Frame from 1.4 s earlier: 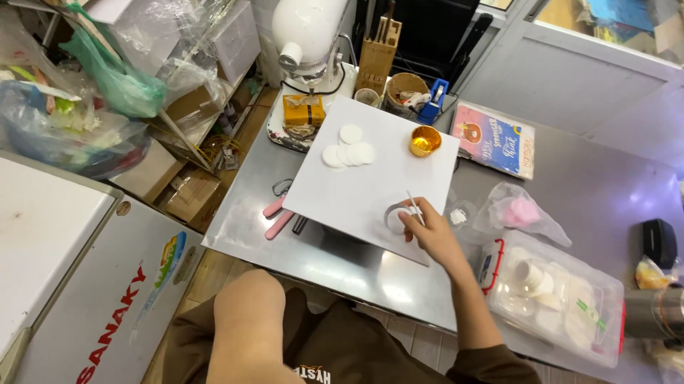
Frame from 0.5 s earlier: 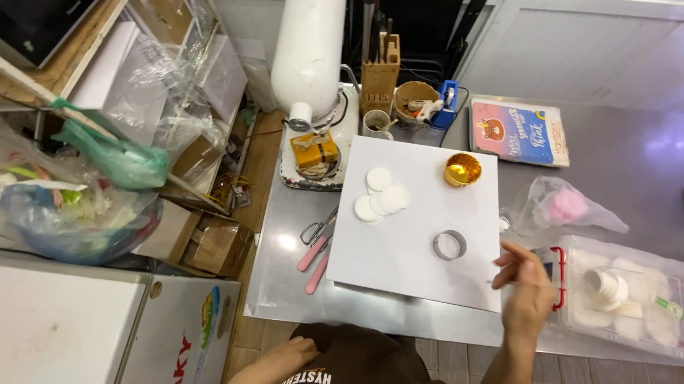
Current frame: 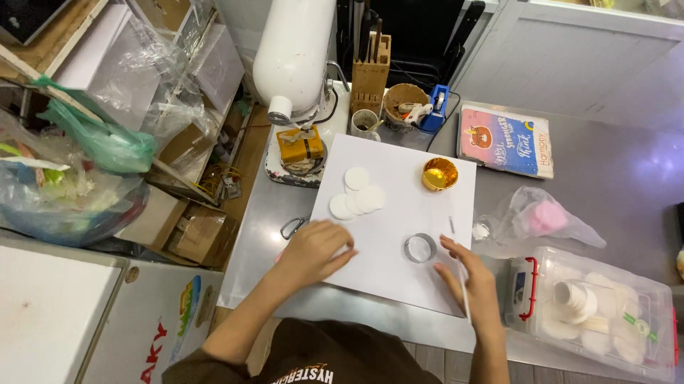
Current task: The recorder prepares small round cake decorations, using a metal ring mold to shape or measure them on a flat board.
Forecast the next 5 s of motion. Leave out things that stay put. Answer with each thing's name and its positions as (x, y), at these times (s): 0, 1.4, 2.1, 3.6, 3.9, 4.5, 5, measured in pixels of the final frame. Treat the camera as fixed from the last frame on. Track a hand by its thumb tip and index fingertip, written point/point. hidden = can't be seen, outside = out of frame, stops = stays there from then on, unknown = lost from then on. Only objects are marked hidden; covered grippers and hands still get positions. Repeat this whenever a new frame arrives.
thin white brush: (464, 290) (478, 292) (450, 279) (448, 268) (445, 262) (449, 262) (443, 264)
left hand: (354, 255)/(347, 247) (413, 270)/(417, 268) (408, 260)/(397, 249) (417, 265)/(411, 261) (414, 264)/(411, 259) (407, 261)/(409, 256) (384, 224)/(383, 212)
right hand: (445, 260)/(450, 237) (442, 281)/(462, 280) (425, 262)/(444, 259) (430, 267)/(433, 261) (434, 265)/(440, 266) (429, 264)/(444, 268) (419, 269)/(436, 269)

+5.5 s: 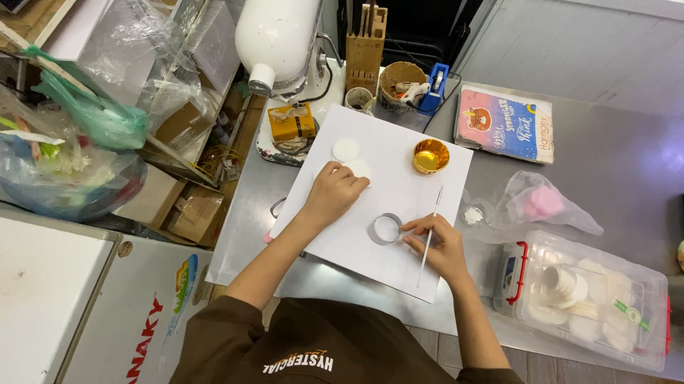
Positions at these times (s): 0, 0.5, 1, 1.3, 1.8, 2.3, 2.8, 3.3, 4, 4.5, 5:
thin white brush: (430, 237) (445, 241) (462, 238) (449, 241) (423, 234) (421, 233) (421, 234) (421, 233) (409, 236) (417, 233) (475, 181)
thin white disc: hidden (400, 231) (421, 229) (407, 238) (381, 238) (380, 235) (380, 236) (380, 237) (382, 237) (384, 234) hidden
left hand: (359, 186)/(362, 184) (384, 238)/(388, 233) (388, 243)/(385, 239) (373, 230)/(374, 228) (373, 232)/(360, 238) (374, 229)/(361, 235) (374, 230)/(361, 235) (374, 231)/(362, 234) (379, 235)/(376, 230) stops
right hand: (405, 239)/(417, 236) (415, 232)/(433, 236) (432, 230)/(450, 234) (423, 235)/(444, 235) (395, 232)/(418, 232) (394, 230)/(416, 232) (394, 230)/(416, 232) (394, 231)/(416, 232) (391, 239)/(401, 237) (395, 234)/(414, 235) (470, 165)/(450, 160)

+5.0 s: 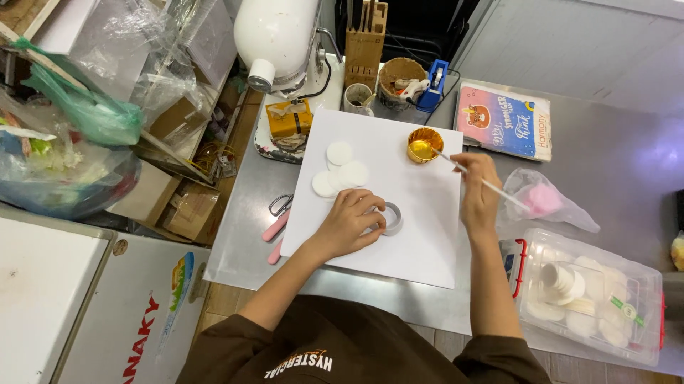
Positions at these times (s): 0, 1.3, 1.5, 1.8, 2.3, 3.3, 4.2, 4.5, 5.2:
thin white brush: (479, 179) (433, 226) (437, 224) (441, 223) (413, 227) (417, 229) (445, 223) (457, 223) (428, 222)
thin white disc: hidden hidden hidden hidden hidden hidden (411, 208) (419, 215) (392, 231)
left hand: (378, 232)/(377, 228) (376, 231)/(373, 226) (376, 231)/(374, 227) (376, 232)/(373, 228) (374, 233)/(372, 228) (358, 190)/(361, 169) (394, 218)/(396, 188) (386, 232)/(403, 214) (382, 231)/(364, 220)
right hand: (474, 163)/(453, 158) (401, 222)/(403, 226) (404, 222)/(406, 227) (407, 220)/(407, 224) (401, 227)/(407, 228) (397, 235)/(411, 231) (422, 208)/(437, 208) (433, 211)/(452, 212) (398, 225)/(420, 218)

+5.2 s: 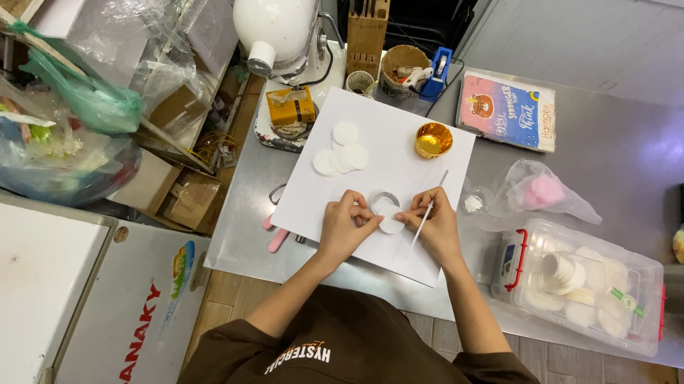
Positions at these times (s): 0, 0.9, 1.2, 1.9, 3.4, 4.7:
thin white brush: (427, 211) (424, 215) (418, 223) (481, 137) (432, 208) (408, 225)
left hand: (382, 219)/(364, 208) (389, 223)/(381, 216) (386, 219)/(377, 214) stops
right hand: (398, 214)/(420, 206) (400, 211)/(418, 207) (397, 216)/(416, 214) (453, 132)/(442, 132) (389, 210)/(396, 213) (392, 219)/(391, 212)

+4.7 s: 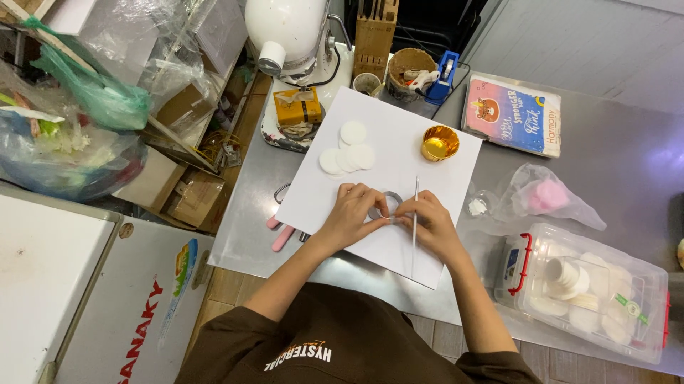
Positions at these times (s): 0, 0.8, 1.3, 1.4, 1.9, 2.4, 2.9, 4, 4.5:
thin white brush: (415, 225) (410, 227) (432, 226) (435, 217) (443, 221) (429, 228) (430, 225) (419, 218) (471, 130)
thin white disc: hidden hidden hidden hidden (413, 214) (387, 223) (388, 220) (388, 219) hidden
left hand: (389, 224)/(383, 210) (379, 194)/(376, 168) (364, 155)/(367, 155) (369, 159)/(369, 155) (387, 232)/(382, 223) (377, 216)/(366, 217) (379, 217)/(370, 218) (383, 222)/(381, 218) (383, 221)/(379, 217)
right hand: (399, 219)/(398, 212) (395, 228)/(396, 218) (418, 213)/(417, 206) (418, 212)/(418, 204) (425, 211)/(428, 204) (400, 216)/(424, 219) (399, 212)/(424, 216) (397, 217)/(404, 208) (448, 122)/(454, 133)

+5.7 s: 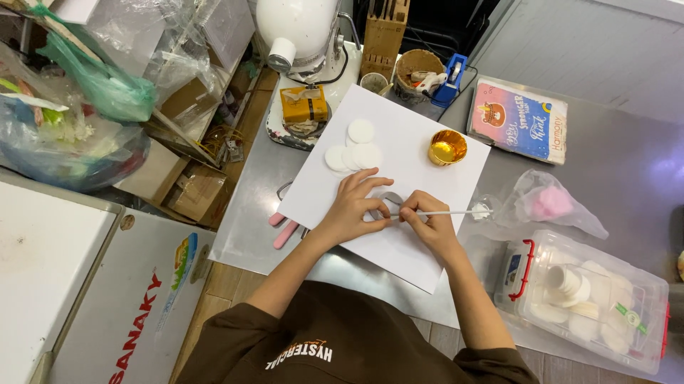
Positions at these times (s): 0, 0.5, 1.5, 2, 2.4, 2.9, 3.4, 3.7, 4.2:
thin white brush: (438, 212) (444, 208) (431, 229) (434, 234) (431, 230) (447, 220) (464, 224) (439, 237) (432, 239)
thin white disc: hidden hidden hidden hidden hidden (401, 181) (422, 213) (397, 228) (392, 230)
left hand: (388, 226)/(379, 220) (389, 225)/(381, 220) (384, 221)/(378, 219) (378, 203)/(384, 196) (369, 163)/(382, 156) (388, 177)/(381, 159) (390, 226)/(394, 213) (382, 215)/(373, 203) (385, 220)/(369, 204)
right hand: (401, 210)/(405, 217) (410, 207)/(411, 214) (404, 221)/(409, 219) (403, 226)/(410, 222) (406, 226)/(413, 220) (418, 203)/(428, 198) (434, 207)/(452, 202) (409, 223)/(431, 217) (403, 224)/(425, 220)

